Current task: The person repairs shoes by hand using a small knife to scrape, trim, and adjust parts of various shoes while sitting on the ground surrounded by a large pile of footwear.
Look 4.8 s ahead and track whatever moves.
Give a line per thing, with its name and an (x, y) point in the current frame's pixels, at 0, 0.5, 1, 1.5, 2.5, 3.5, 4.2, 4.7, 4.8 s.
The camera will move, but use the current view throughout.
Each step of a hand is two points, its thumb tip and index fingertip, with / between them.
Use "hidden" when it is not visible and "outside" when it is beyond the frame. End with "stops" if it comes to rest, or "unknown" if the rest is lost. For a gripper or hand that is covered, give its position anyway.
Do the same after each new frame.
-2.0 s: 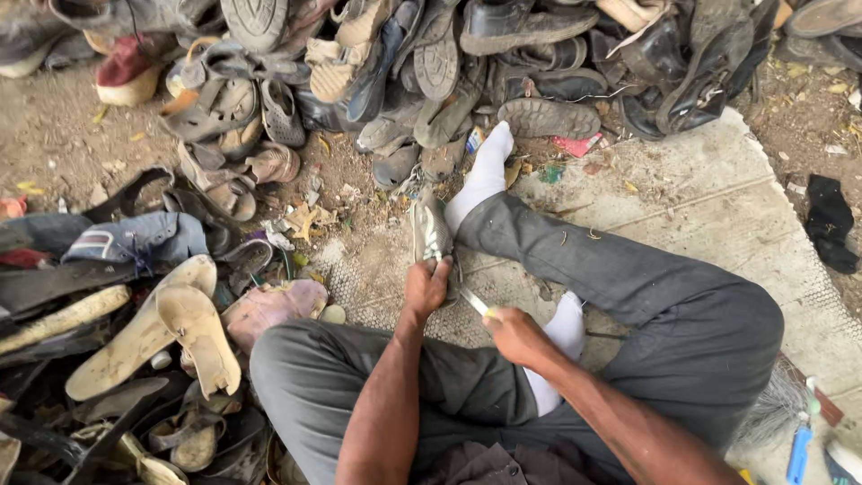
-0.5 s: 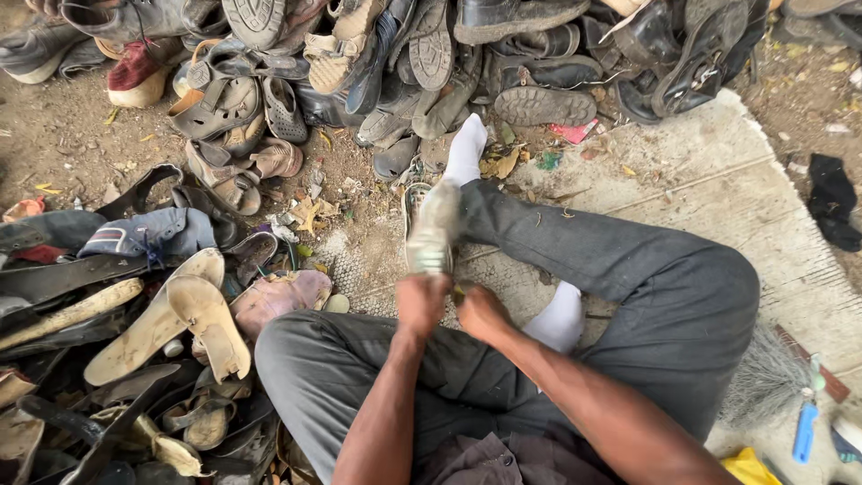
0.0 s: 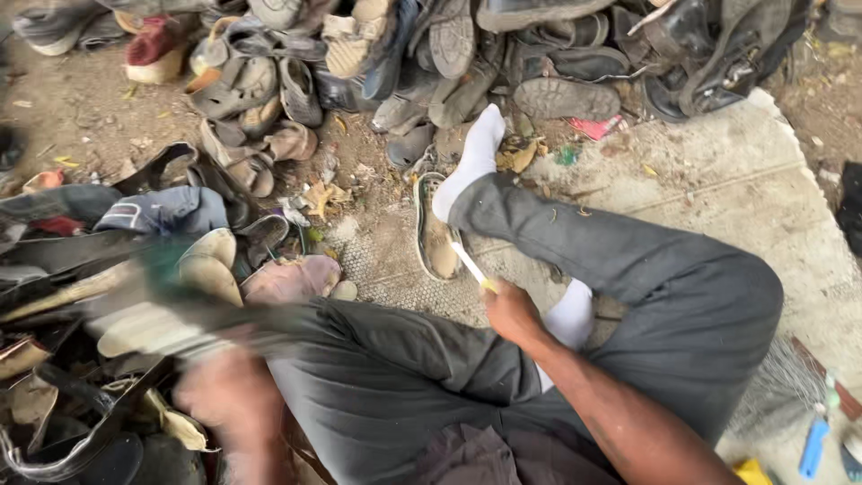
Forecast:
small knife with yellow handle: (474, 269) (485, 276) (514, 269) (644, 198) (541, 229) (485, 34) (451, 288) (441, 296) (437, 294)
white-rimmed tan sneaker sole: (435, 226) (441, 241) (499, 292) hidden hidden hidden hidden hidden hidden
small worn black shoe: hidden hidden hidden hidden (428, 261) (439, 292) (439, 292) (415, 282) (414, 275)
left hand: (259, 376)/(262, 390) (439, 266)/(419, 277) (465, 289)/(475, 304) (506, 154)/(487, 140) (447, 277)/(454, 281) (391, 221)/(392, 224) (364, 277)/(373, 272) outside/(96, 484) outside
right hand: (483, 298)/(487, 293) (476, 297)/(489, 305) (499, 293)/(504, 285) (621, 200)/(604, 217) (532, 244)/(542, 265) (463, 36)/(476, 44) (449, 282)/(436, 275) (427, 310)/(437, 279) (425, 313)/(434, 273)

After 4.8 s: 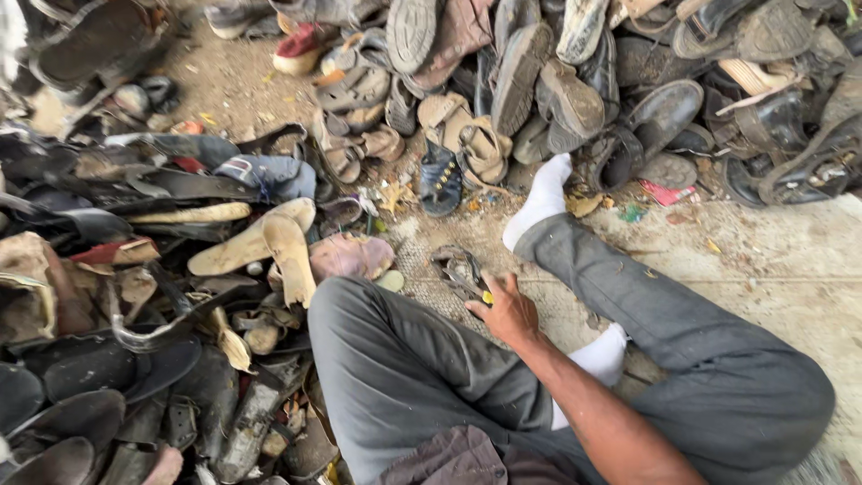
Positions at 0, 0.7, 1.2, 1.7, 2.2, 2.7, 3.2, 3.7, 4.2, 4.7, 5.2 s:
small knife with yellow handle: (483, 292) (507, 294) (514, 291) (542, 260) (549, 255) (551, 264) (540, 279) (541, 268) (534, 273) (536, 283) (537, 270)
small worn black shoe: (461, 273) (470, 273) (470, 285) (496, 284) (493, 280) (497, 285) (503, 288) (498, 288) (493, 286) (491, 297) (486, 292)
left hand: (178, 378)/(155, 363) (450, 248)/(447, 245) (442, 271)/(449, 272) (480, 297)/(487, 290) (473, 280)/(472, 284) (475, 279)/(475, 279) (492, 297)/(492, 289) (494, 306)/(482, 312) (475, 276)/(470, 283) (460, 269)/(460, 278) (475, 237)/(465, 244)
right hand: (468, 307)/(486, 272) (489, 299)/(501, 297) (486, 297)/(511, 291) (519, 265)/(521, 282) (528, 257)/(529, 271) (533, 265)/(533, 276) (525, 273)/(537, 279) (527, 269)/(538, 277) (525, 270)/(534, 278) (524, 272)/(537, 279) (521, 274)/(530, 286)

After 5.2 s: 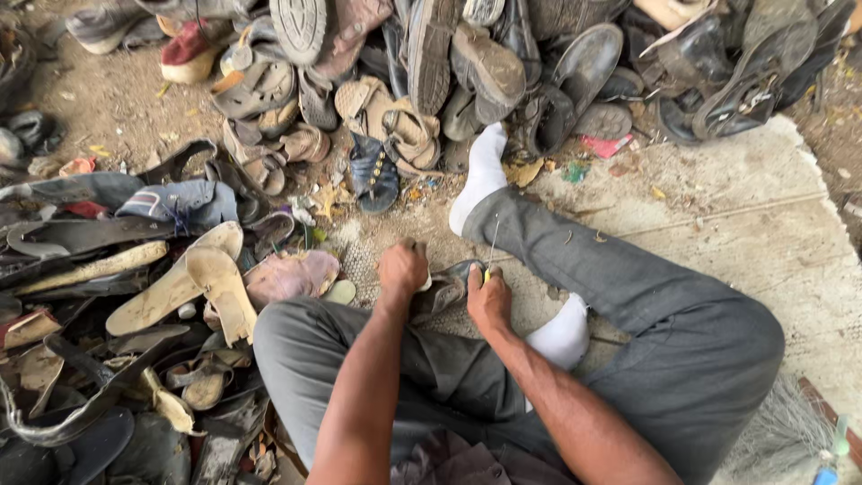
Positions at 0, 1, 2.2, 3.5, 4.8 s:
small knife with yellow handle: (489, 261) (486, 266) (483, 266) (499, 250) (438, 279)
small worn black shoe: (446, 288) (449, 285) (450, 285) (464, 250) (468, 260)
left hand: (419, 238)/(411, 247) (427, 311)/(434, 293) (432, 313)/(433, 294) (450, 252)/(447, 239) (437, 271)/(438, 275)
right hand: (473, 269)/(485, 278) (471, 270)/(485, 279) (458, 280)/(485, 278) (501, 269)/(505, 261) (441, 287)/(443, 270)

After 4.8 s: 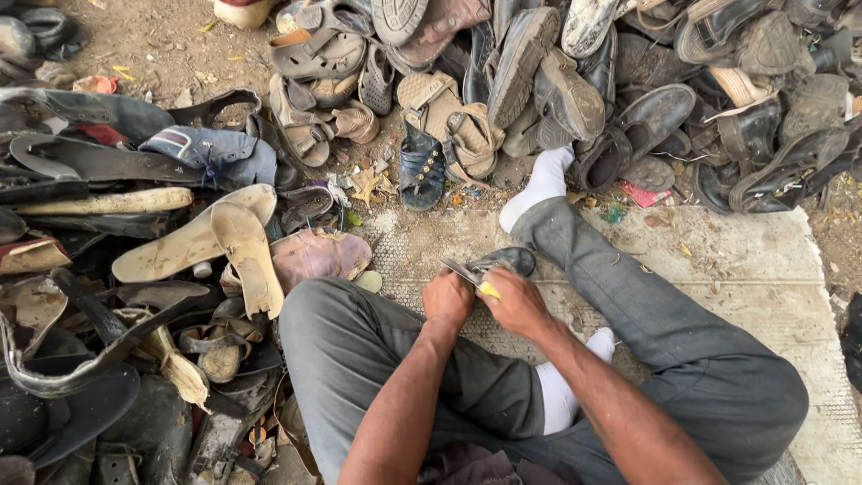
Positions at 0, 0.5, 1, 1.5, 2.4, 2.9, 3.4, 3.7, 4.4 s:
small knife with yellow handle: (475, 282) (489, 254) (586, 257) (476, 264) (517, 271) (510, 277) (502, 290) (495, 277) (519, 304)
small worn black shoe: (496, 267) (492, 270) (485, 258) (498, 254) (500, 244) (500, 241) (499, 244) (500, 243) (512, 251)
small white insole piece: hidden hidden (562, 249) (48, 266) hidden hidden hidden hidden hidden
left hand: (464, 272)/(461, 276) (466, 270)/(465, 267) (463, 271)/(451, 263) (484, 286)/(481, 266) (499, 268)/(492, 263) (500, 263)/(494, 258) (496, 258)/(491, 256) (492, 254)/(489, 252) (509, 267)/(496, 269)
right hand: (478, 290)/(481, 273) (484, 278)/(494, 270) (556, 263)/(559, 264) (462, 270)/(459, 252) (524, 294)/(531, 291) (514, 304)/(522, 285) (503, 307)/(507, 290) (494, 300)/(499, 282) (523, 321)/(522, 312)

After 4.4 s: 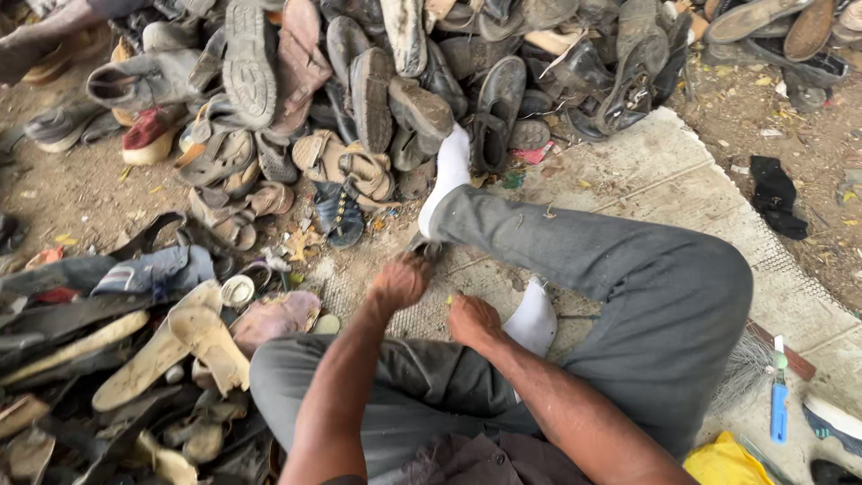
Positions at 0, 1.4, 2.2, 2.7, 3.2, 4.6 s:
small knife with yellow handle: (448, 296) (425, 297) (434, 313) (436, 318) (438, 303) (440, 303)
small worn black shoe: (423, 255) (409, 240) (411, 255) (418, 255) (422, 245) (421, 254)
left hand: (425, 269)/(418, 276) (426, 259)/(423, 265) (426, 256)/(425, 266) (430, 251)/(428, 258) (437, 237)/(438, 245) (447, 268)/(441, 267)
right hand: (456, 310)/(456, 303) (428, 308)/(430, 319) (427, 329)/(423, 332) (429, 330)/(428, 337) (429, 313)/(425, 319) (434, 315)/(433, 326)

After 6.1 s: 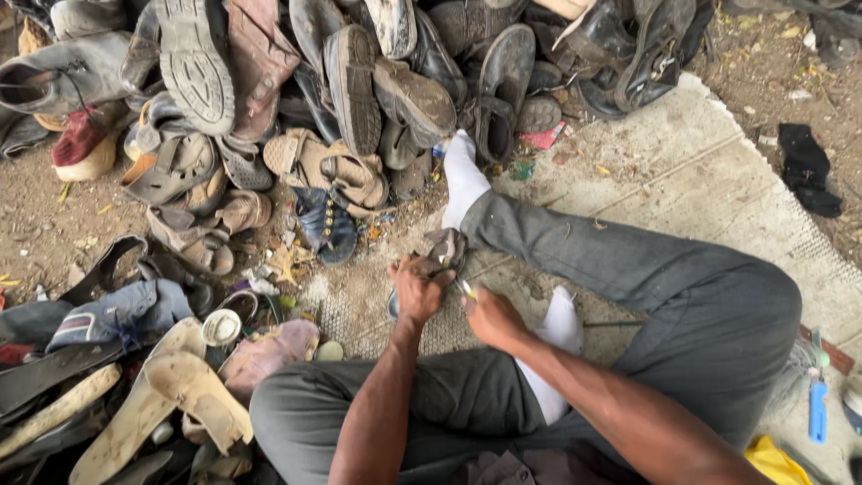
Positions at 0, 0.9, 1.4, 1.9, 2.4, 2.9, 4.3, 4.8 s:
small knife with yellow handle: (465, 286) (456, 310) (452, 333) (477, 302) (465, 291) (473, 318) (461, 341) (478, 325)
small worn black shoe: (434, 263) (432, 270) (433, 263) (432, 267) (432, 273) (426, 271) (427, 278) (425, 284)
left hand: (452, 272)/(444, 273) (448, 272)/(443, 273) (441, 269)/(435, 272) (451, 263)/(440, 261) (452, 273)/(443, 280) (445, 266)/(435, 283) (419, 268)/(423, 277) (406, 275)/(407, 272)
right hand: (463, 293)/(472, 297) (459, 322)/(463, 319) (449, 343)/(452, 350) (479, 311)/(483, 312) (467, 299)/(471, 292) (474, 329)/(479, 332) (454, 353)/(454, 361) (467, 343)/(471, 326)

